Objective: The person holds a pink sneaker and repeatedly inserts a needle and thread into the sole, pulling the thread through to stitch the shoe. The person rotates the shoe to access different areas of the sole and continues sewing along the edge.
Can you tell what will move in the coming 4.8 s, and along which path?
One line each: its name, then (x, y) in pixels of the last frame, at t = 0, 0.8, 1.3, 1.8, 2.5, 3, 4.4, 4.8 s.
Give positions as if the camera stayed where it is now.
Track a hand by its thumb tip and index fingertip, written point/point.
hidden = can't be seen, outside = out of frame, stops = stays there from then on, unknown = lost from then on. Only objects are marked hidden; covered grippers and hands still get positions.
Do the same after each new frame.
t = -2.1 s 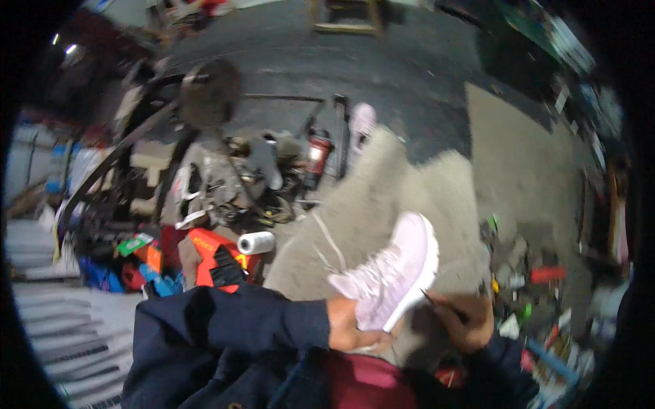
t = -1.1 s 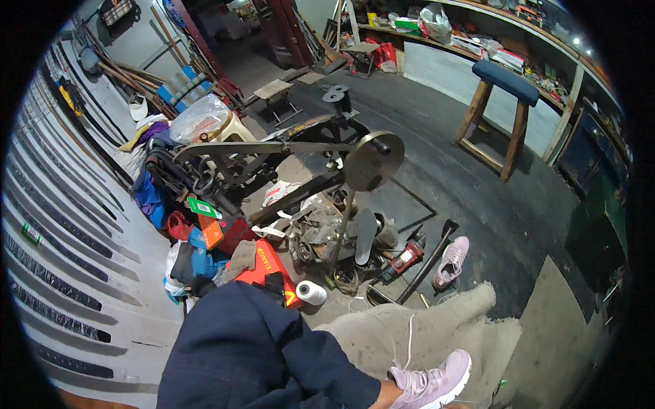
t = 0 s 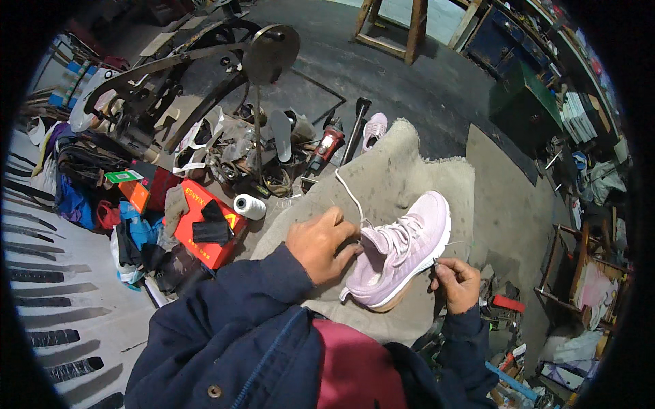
stitching awl needle: (434, 270) (430, 266) (439, 262) (437, 264) (434, 275) (432, 265) (446, 271) (435, 284)
white stitching thread: (358, 241) (340, 220) (340, 224) (340, 224) (340, 224) (450, 247) (413, 257) (394, 259)
left hand: (357, 249)/(352, 235) (365, 266)/(370, 255) (414, 270)/(420, 247) (417, 266)/(409, 252) (417, 279)/(411, 249) (407, 277)/(413, 244) (376, 288)/(364, 293) (415, 263)/(426, 259)
right hand: (438, 269)/(436, 264) (430, 270)/(430, 265) (442, 264)/(444, 265) (439, 263)/(444, 264) (430, 269)/(457, 278) (443, 288)/(433, 257) (430, 270)/(436, 270) (436, 290)/(437, 275)

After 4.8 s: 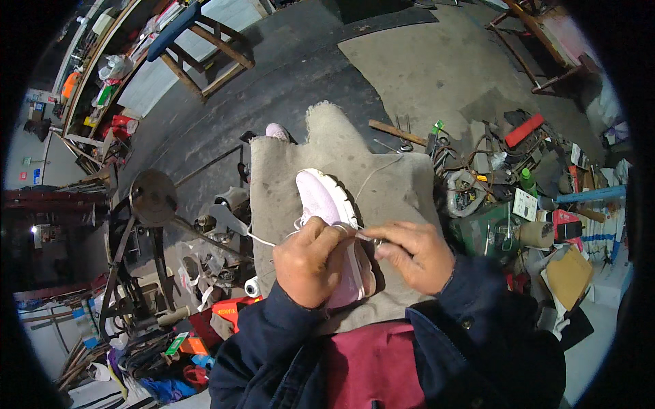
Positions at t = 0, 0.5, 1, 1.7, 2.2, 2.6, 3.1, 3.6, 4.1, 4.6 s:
pink sneaker: (336, 227) (335, 234) (336, 233) (328, 241) (328, 241) (332, 242) (340, 243) (331, 242) (326, 242) (326, 237)
stitching awl needle: (377, 241) (379, 216) (557, 182) (398, 204) (390, 203) (374, 224) (370, 231) (470, 193) (382, 247) (502, 214)
white stitching thread: (358, 233) (353, 215) (394, 204) (377, 208) (382, 203) (391, 198) (392, 204) (403, 204) (390, 214) (392, 215)
left hand: (342, 242)/(346, 232) (331, 222)/(326, 220) (332, 219)/(325, 219) (262, 301)/(283, 292) (201, 308)/(211, 295) (207, 319)/(216, 310) (229, 338)/(238, 332) (236, 325)/(234, 321) (332, 298)/(320, 268) (333, 270)/(331, 250)
right hand: (383, 247)/(372, 232) (378, 220)/(380, 211) (569, 161)/(551, 140) (404, 192)/(395, 207) (372, 206)/(371, 213) (354, 244)/(377, 230) (349, 245)/(373, 234) (466, 190)/(472, 182) (391, 259)/(375, 234) (494, 211)/(494, 194)

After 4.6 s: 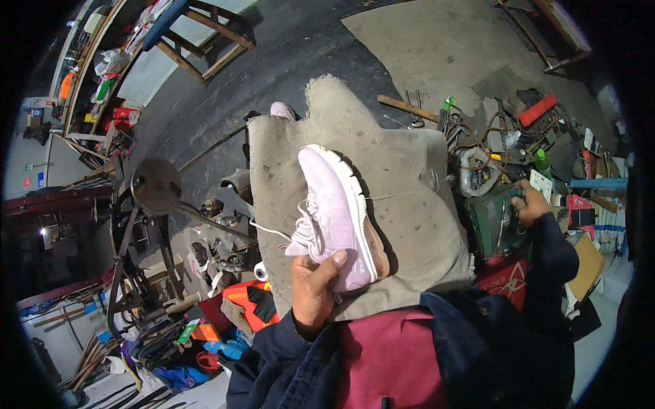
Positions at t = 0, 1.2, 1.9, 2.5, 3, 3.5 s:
pink sneaker: (336, 218) (342, 219) (372, 220) (392, 197) (389, 180) (388, 184)
stitching awl needle: (518, 196) (381, 211) (373, 211) (374, 209) (381, 199) (393, 201)
white stitching thread: (404, 194) (386, 200) (280, 286) (280, 286) (280, 286) (293, 270)
left hand: (342, 256)/(340, 233) (366, 261)/(359, 240) (364, 264)/(358, 229) (366, 247)/(358, 213) (373, 248)/(367, 215) (244, 293)/(262, 294)
right hand: (510, 192)/(510, 174) (398, 217)/(377, 213) (391, 213)/(372, 208) (378, 209)/(375, 203) (378, 199)/(376, 192) (395, 196)/(392, 190)

